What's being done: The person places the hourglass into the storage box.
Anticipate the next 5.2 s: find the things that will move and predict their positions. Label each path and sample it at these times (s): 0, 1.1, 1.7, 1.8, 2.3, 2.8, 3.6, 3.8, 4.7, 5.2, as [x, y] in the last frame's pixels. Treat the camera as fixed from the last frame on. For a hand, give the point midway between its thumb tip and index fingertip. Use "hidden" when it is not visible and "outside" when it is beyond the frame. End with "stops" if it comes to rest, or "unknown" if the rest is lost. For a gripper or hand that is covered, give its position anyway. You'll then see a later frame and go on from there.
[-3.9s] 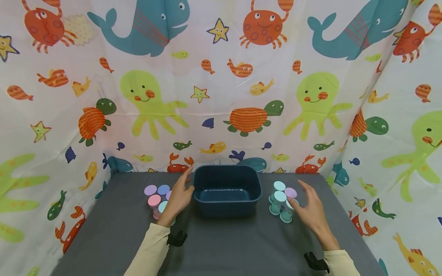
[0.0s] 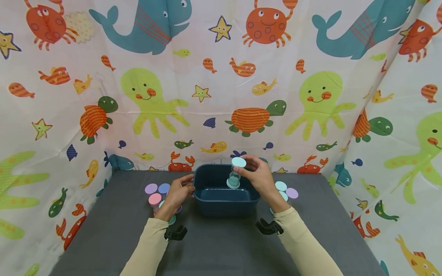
teal hourglass: [236, 172] [214, 177] [211, 180] [211, 181] [210, 183] [209, 186] stops
right hand: [238, 163] [214, 170] [211, 173] [211, 174] [211, 176] [210, 178] [212, 177] [213, 175] [225, 170] [241, 170]

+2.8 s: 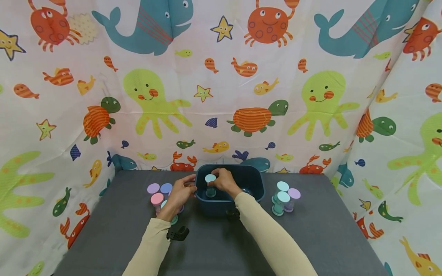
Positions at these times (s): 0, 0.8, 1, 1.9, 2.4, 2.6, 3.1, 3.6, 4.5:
right hand: [212, 178] [214, 176] [215, 175] [227, 170] [243, 170] [250, 172] [265, 176] [283, 182] [297, 189]

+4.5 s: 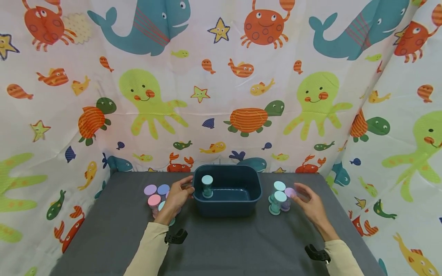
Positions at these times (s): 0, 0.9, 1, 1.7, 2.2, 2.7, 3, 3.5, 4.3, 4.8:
purple hourglass: [287, 199] [288, 199] [288, 199] [291, 201] [296, 201] [301, 192] [301, 187] [291, 177] [267, 172] [251, 172]
right hand: [293, 189] [291, 191] [290, 191] [293, 193] [299, 192] [305, 184] [305, 179] [295, 169] [271, 162] [254, 163]

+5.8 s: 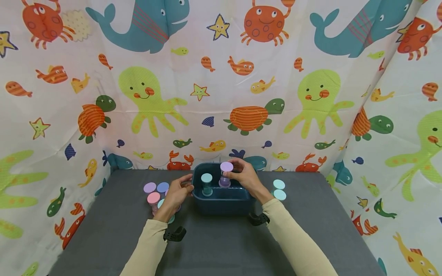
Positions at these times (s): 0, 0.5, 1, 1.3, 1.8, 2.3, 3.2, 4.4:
purple hourglass: [225, 175] [220, 179] [220, 182] stops
right hand: [228, 167] [222, 173] [221, 175] [220, 178] [221, 179] [221, 178] [226, 172] [249, 171]

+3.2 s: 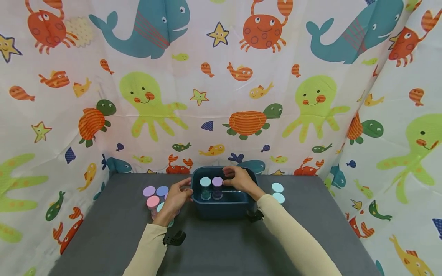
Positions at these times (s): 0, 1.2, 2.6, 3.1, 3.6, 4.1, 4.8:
right hand: [225, 175] [248, 174] [278, 183] [280, 189] [280, 195] stops

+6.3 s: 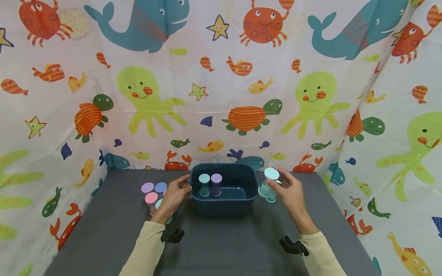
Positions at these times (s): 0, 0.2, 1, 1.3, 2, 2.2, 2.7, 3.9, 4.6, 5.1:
teal hourglass: [268, 182] [264, 179] [242, 177] [236, 177] [231, 177] [230, 177] [229, 180] [229, 185] stops
right hand: [271, 173] [267, 169] [243, 167] [238, 169] [232, 170] [230, 170] [230, 174] [230, 178] [230, 174] [239, 166]

